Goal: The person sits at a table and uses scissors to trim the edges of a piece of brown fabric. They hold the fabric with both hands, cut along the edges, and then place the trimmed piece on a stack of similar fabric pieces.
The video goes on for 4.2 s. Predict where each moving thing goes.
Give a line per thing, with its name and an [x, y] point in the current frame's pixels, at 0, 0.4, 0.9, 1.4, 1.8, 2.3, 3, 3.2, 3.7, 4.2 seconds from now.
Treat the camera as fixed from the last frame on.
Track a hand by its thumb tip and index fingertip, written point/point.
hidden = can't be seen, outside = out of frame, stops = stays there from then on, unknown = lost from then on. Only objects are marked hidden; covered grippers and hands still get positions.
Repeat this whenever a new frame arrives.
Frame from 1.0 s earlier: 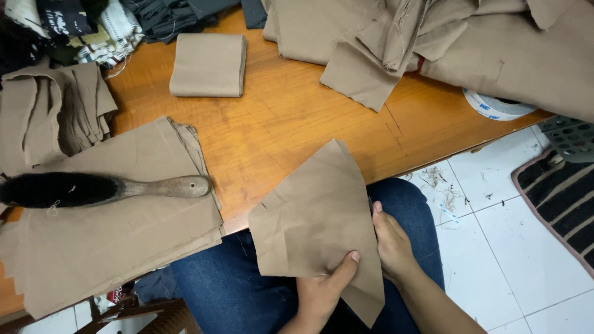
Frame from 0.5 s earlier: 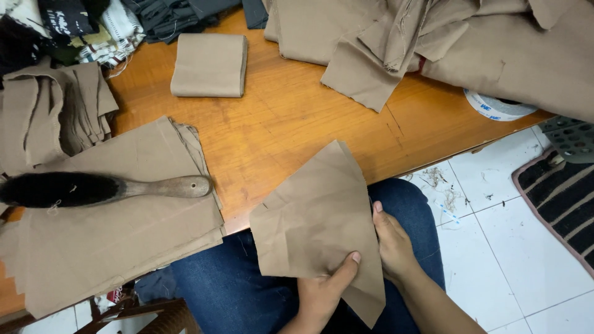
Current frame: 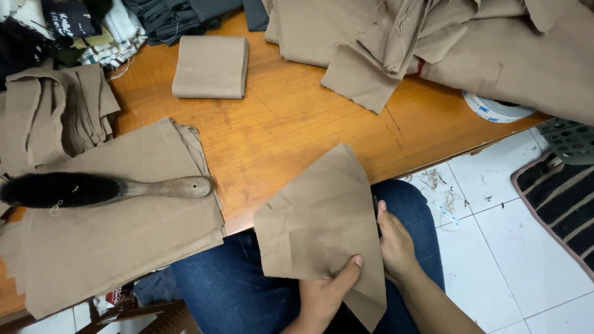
right hand: [382, 202]/[357, 218] [382, 200]/[353, 215] [383, 204]/[363, 207] [383, 206]/[353, 217] [383, 205]/[350, 214] [384, 205]/[364, 210] [383, 201]/[350, 206] [384, 201]/[355, 211] [386, 198]/[362, 204] [389, 198]/[366, 199]

